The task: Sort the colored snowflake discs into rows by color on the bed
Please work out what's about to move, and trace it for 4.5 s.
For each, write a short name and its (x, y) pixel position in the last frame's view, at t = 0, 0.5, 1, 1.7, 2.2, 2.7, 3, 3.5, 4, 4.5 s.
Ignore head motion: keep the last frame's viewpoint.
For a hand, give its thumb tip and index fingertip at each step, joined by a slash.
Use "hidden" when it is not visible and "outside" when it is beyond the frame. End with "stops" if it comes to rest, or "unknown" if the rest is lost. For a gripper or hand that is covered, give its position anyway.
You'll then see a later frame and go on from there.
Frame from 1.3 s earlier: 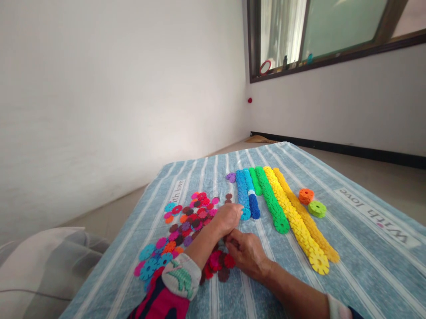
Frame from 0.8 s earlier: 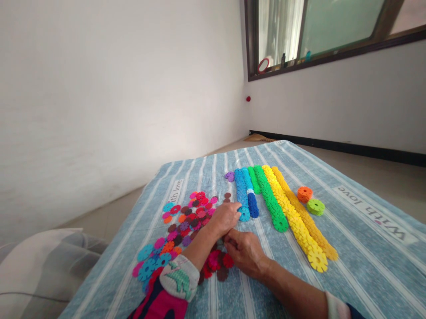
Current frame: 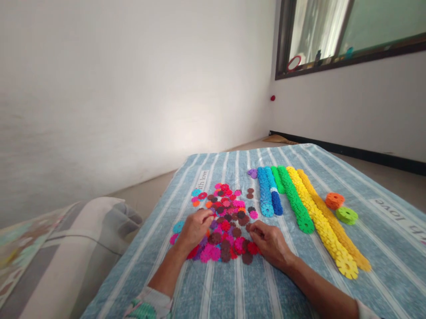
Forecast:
pile of mixed-color snowflake discs: (219, 226) (219, 226) (219, 226) (219, 226) (219, 226) (219, 226) (210, 231) stops
left hand: (212, 218)/(215, 220) (178, 212)/(180, 209) (183, 211)/(186, 210) (196, 206)/(198, 205) (192, 203)/(195, 204) (193, 204)/(196, 205) stops
right hand: (254, 233)/(250, 236) (252, 234)/(251, 239) (252, 235)/(252, 239) (252, 234)/(251, 239) (251, 234)/(250, 237) (234, 224)/(231, 226) (216, 233)/(215, 222) (228, 244)/(223, 232) (239, 231)/(238, 234) (247, 224)/(247, 232)

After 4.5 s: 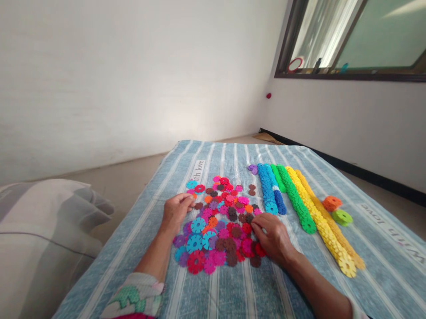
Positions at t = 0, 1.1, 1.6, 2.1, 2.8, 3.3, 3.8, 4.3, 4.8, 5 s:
small pink snowflake discs: hidden hidden (243, 201) (242, 199) (240, 196) (244, 196) (244, 193) (237, 188) (240, 189) (251, 202)
right hand: (254, 223)/(252, 230) (252, 224)/(253, 234) (252, 224)/(252, 235) (248, 202)/(239, 199) (244, 200)/(238, 199) (249, 202)/(242, 197) (247, 196)/(242, 194) (236, 192)/(239, 190) (244, 193)/(240, 191) (255, 204)/(249, 201)

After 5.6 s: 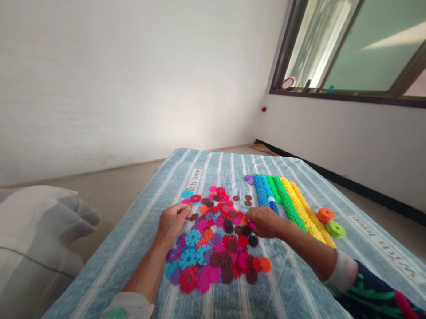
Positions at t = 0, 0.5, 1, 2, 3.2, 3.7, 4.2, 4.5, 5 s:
small pink snowflake discs: (252, 225) (251, 210) (241, 178) stops
right hand: (254, 225)/(251, 224) (253, 213)/(248, 210) (239, 181)/(240, 178) (239, 182)/(240, 180) (238, 182)/(238, 180) (238, 180)/(238, 177) (241, 237)/(241, 234) (244, 257)/(238, 247) (244, 267)/(237, 255)

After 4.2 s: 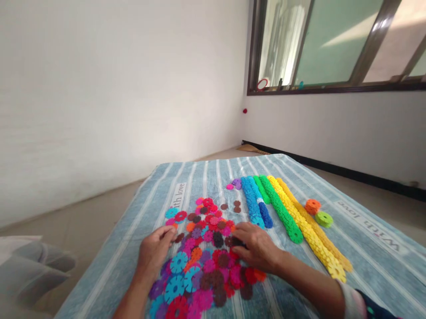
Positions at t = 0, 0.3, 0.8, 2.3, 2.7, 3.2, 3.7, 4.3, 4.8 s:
small brown snowflake discs: (237, 206) (237, 206) (237, 206) (238, 203) (237, 201) (234, 199) (226, 203) (222, 207) (223, 219)
left hand: (176, 229)/(176, 229) (175, 229)/(176, 229) (176, 230)/(175, 231) (239, 209)/(235, 209) (238, 204)/(235, 204) (233, 205)/(232, 206) (223, 211)/(223, 212) (219, 214)/(219, 214) (218, 227)/(220, 226)
right hand: (233, 251)/(233, 247) (237, 274)/(230, 264) (238, 285)/(230, 273) (240, 266)/(235, 271) (239, 266)/(232, 272) (239, 266)/(233, 272) stops

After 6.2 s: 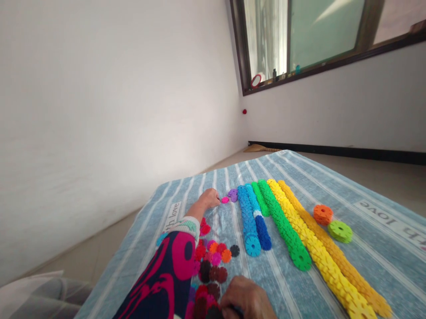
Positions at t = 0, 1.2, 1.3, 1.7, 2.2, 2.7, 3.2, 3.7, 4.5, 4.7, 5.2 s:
right hand: (230, 312)/(224, 318) (232, 310)/(223, 318) (231, 310)/outside (231, 310)/outside outside outside outside (231, 311)/outside (237, 307)/outside stops

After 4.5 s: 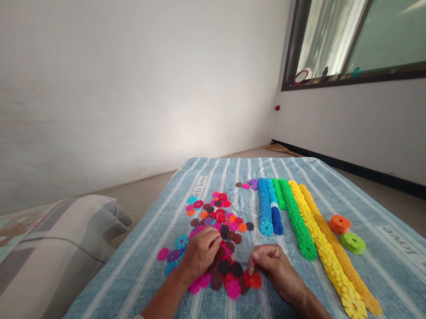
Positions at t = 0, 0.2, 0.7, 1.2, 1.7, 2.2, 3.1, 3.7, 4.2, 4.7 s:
left hand: (220, 238)/(222, 244) (220, 239)/(223, 245) (221, 240)/(223, 248) (221, 239)/(223, 247) (217, 234)/(221, 238) (221, 239)/(223, 239) (242, 273)/(247, 262) (220, 227)/(221, 229) (209, 221)/(213, 220) (216, 225)/(220, 226)
right hand: (251, 254)/(251, 274) (252, 255)/(252, 275) (251, 255)/(251, 275) (250, 254)/(251, 275) (252, 255)/(253, 276) (251, 255)/(252, 275) (258, 246)/(256, 262) (257, 246)/(255, 264) stops

